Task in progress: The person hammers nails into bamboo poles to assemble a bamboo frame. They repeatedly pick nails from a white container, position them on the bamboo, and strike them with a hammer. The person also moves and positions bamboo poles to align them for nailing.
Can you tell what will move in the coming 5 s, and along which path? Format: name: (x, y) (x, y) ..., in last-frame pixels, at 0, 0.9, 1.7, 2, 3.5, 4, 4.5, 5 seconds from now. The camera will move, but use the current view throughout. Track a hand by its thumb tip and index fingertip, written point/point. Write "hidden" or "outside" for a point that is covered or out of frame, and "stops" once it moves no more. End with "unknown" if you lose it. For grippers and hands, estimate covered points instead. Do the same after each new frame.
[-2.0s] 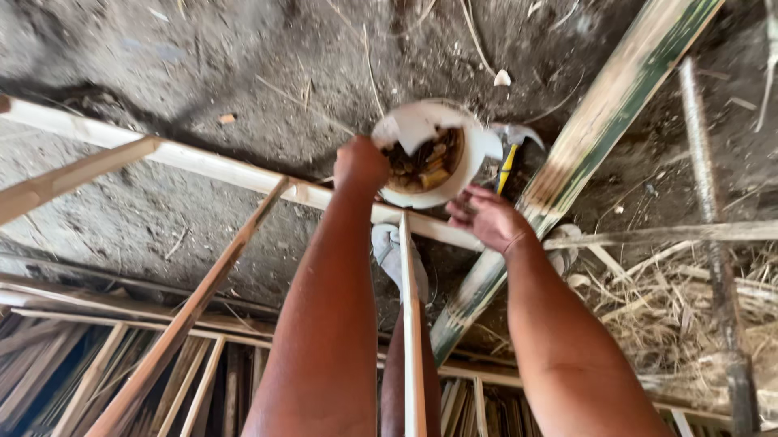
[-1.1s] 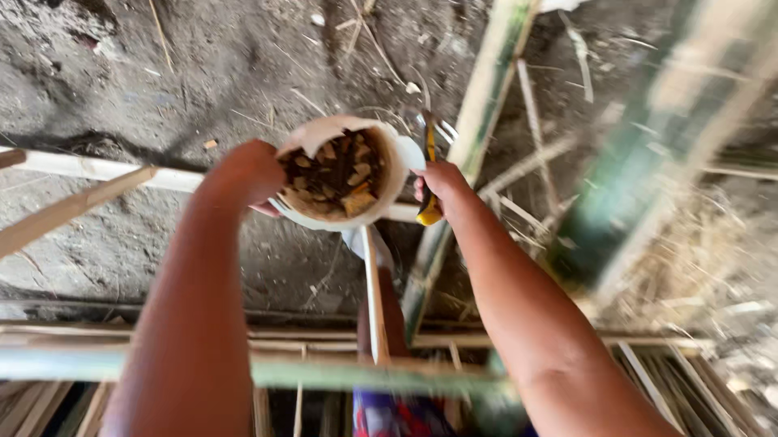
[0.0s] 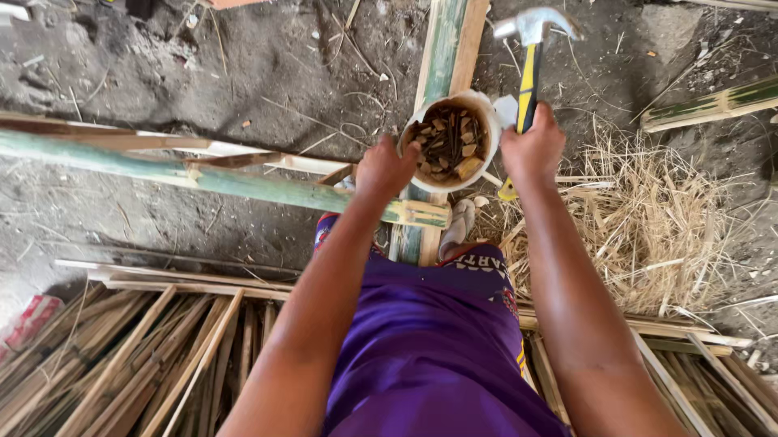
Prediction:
white plastic nail container: (450, 142) (460, 136) (483, 152) (524, 175) (468, 164) stops
claw hammer with yellow and black handle: (528, 87) (528, 94) (575, 127) (592, 176) (482, 254) (474, 254) (481, 252) (455, 247)
left hand: (405, 144)/(385, 135) (441, 148)/(439, 136) (424, 195)/(423, 187) (428, 195)/(428, 184) (427, 193)/(428, 179) (428, 194)/(429, 182) (419, 196)/(422, 192) (423, 199)/(425, 193)
right hand: (514, 126)/(523, 117) (504, 120)/(526, 110) (541, 158)/(567, 145) (564, 201)/(583, 193) (476, 257)/(469, 268) (469, 260)/(463, 268) (480, 252)/(469, 259) (452, 276)/(451, 271)

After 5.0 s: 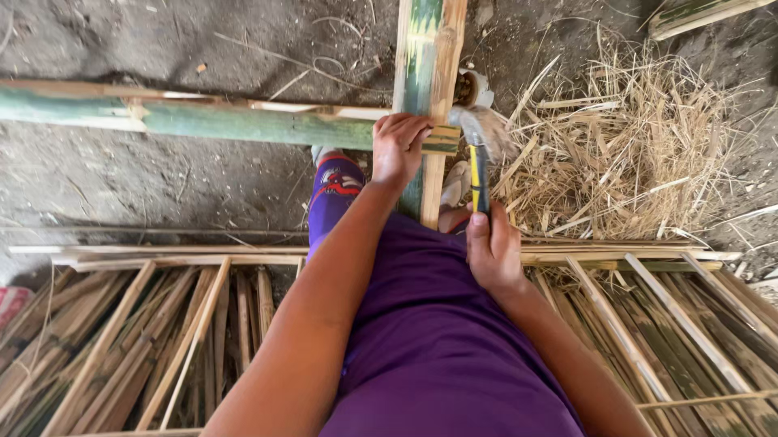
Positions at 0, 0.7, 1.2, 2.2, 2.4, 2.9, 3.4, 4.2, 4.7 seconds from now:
claw hammer with yellow and black handle: (479, 177) (466, 188) (496, 182) (496, 180) (474, 191) (465, 179) (481, 185) (509, 183) (496, 153)
left hand: (428, 129)/(430, 120) (430, 135)/(430, 128) (407, 107)/(389, 136) (403, 108)/(388, 139) (404, 107)/(391, 137) (403, 105)/(389, 131) (403, 107)/(389, 135) stops
right hand: (477, 214)/(473, 209) (475, 216)/(482, 211) (493, 212)/(482, 224) (497, 213)/(479, 226) (471, 226)/(468, 229) (461, 213)/(465, 213) (476, 215)/(468, 207) (517, 190)/(495, 205) (502, 170)/(492, 191)

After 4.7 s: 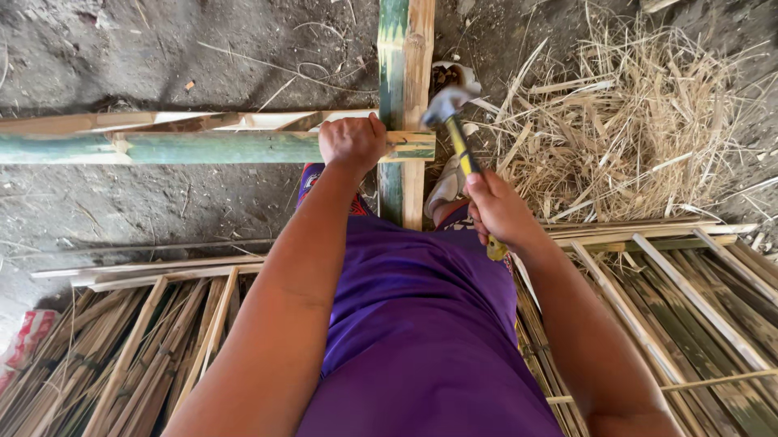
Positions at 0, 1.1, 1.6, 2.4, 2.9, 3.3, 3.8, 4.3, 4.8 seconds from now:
claw hammer with yellow and black handle: (466, 158) (475, 175) (511, 278) (450, 195) (510, 174) (480, 151) (473, 152) (490, 142) (502, 78)
left hand: (377, 117)/(367, 146) (377, 118)/(365, 142) (377, 114)/(367, 143) (374, 119)/(363, 146) (491, 120)/(490, 118) (449, 98)/(447, 88) (439, 88)/(438, 88) (446, 95)/(446, 98) (468, 109)/(470, 105)
right hand: (472, 175)/(466, 194) (466, 202)/(461, 202) (462, 247)/(463, 227) (442, 209)/(450, 213) (506, 186)/(494, 202) (480, 157)/(470, 167) (474, 159)/(462, 168) (487, 149)/(477, 160) (486, 91)/(482, 95)

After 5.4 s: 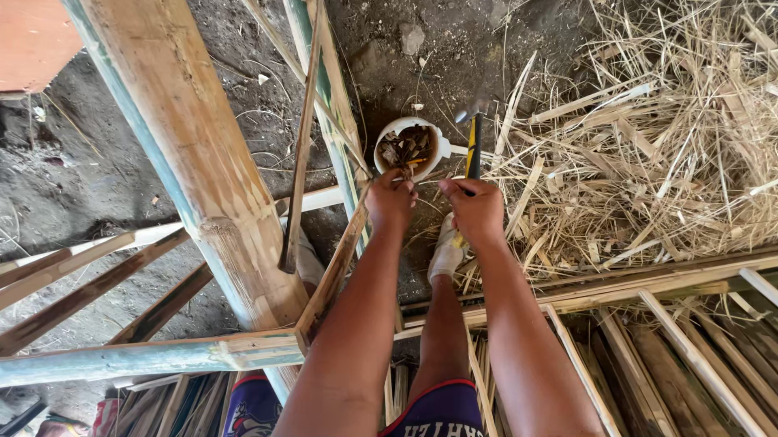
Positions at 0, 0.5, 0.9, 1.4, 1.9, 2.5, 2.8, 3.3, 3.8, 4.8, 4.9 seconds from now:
claw hammer with yellow and black handle: (472, 164) (460, 174) (451, 180) (461, 179) (488, 208) (460, 392) outside outside outside outside outside
small metal nail: hidden (424, 205) (427, 211) (423, 216) (410, 210) (369, 357) outside (225, 402) (246, 374) (232, 388) (234, 387)
left hand: (408, 182)/(399, 171) (417, 204)/(415, 192) (422, 210)/(423, 200) (414, 192)/(413, 190) (398, 188)/(400, 186) outside outside (225, 410)/(221, 395) (248, 385)/(226, 359) (235, 399)/(231, 389) (239, 401)/(237, 391)
right hand: (441, 185)/(443, 185) (431, 194)/(431, 197) (427, 203)/(427, 202) (429, 188)/(434, 191) (461, 218)/(460, 219) (421, 411)/(414, 399) outside outside outside outside outside

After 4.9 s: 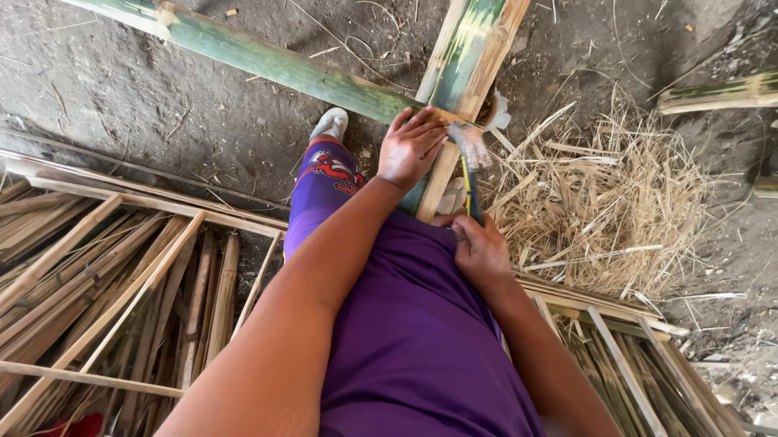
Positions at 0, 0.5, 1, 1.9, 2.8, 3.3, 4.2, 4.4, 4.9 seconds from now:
claw hammer with yellow and black handle: (470, 188) (483, 211) (472, 180) (523, 181) (505, 208) (537, 202) (543, 199) (512, 174) (521, 165)
small metal nail: hidden hidden hidden hidden hidden (441, 126) (487, 123) stops
left hand: (442, 138)/(444, 131) (422, 142)/(428, 100) (422, 139)/(426, 99) (475, 227)/(482, 208) (406, 149)/(408, 137) (427, 135)/(434, 121) (479, 125)/(484, 121) stops
right hand: (457, 228)/(456, 223) (458, 225)/(457, 223) (467, 229)/(462, 227) (480, 213)/(473, 211) (474, 239)/(475, 238) (509, 230)/(511, 231) (512, 227)/(514, 227) (492, 206)/(495, 207) (502, 195)/(503, 199)

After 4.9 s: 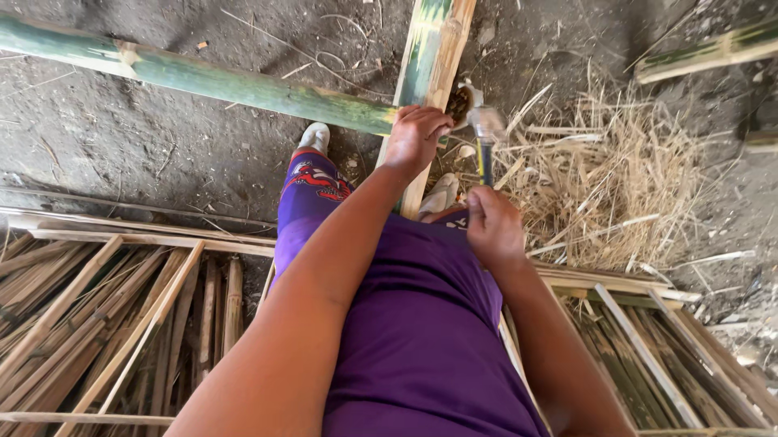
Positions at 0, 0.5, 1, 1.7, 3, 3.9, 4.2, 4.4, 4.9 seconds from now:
claw hammer with yellow and black handle: (485, 165) (489, 159) (518, 162) (515, 188) (532, 217) (469, 163) (484, 179) (497, 159) (474, 170)
left hand: (447, 128)/(449, 121) (435, 144)/(442, 105) (437, 154)/(445, 109) (433, 143)/(439, 106) (427, 125)/(436, 93) (430, 141)/(438, 107) (426, 144)/(435, 108) (436, 166)/(442, 133) (414, 164)/(427, 144)
right hand: (471, 196)/(472, 199) (477, 199)/(477, 200) (497, 194)/(497, 196) (486, 214)/(486, 214) (494, 224)/(492, 224) (468, 194)/(464, 195) (471, 198)/(468, 203) (479, 180)/(472, 186) (465, 192)/(496, 157)

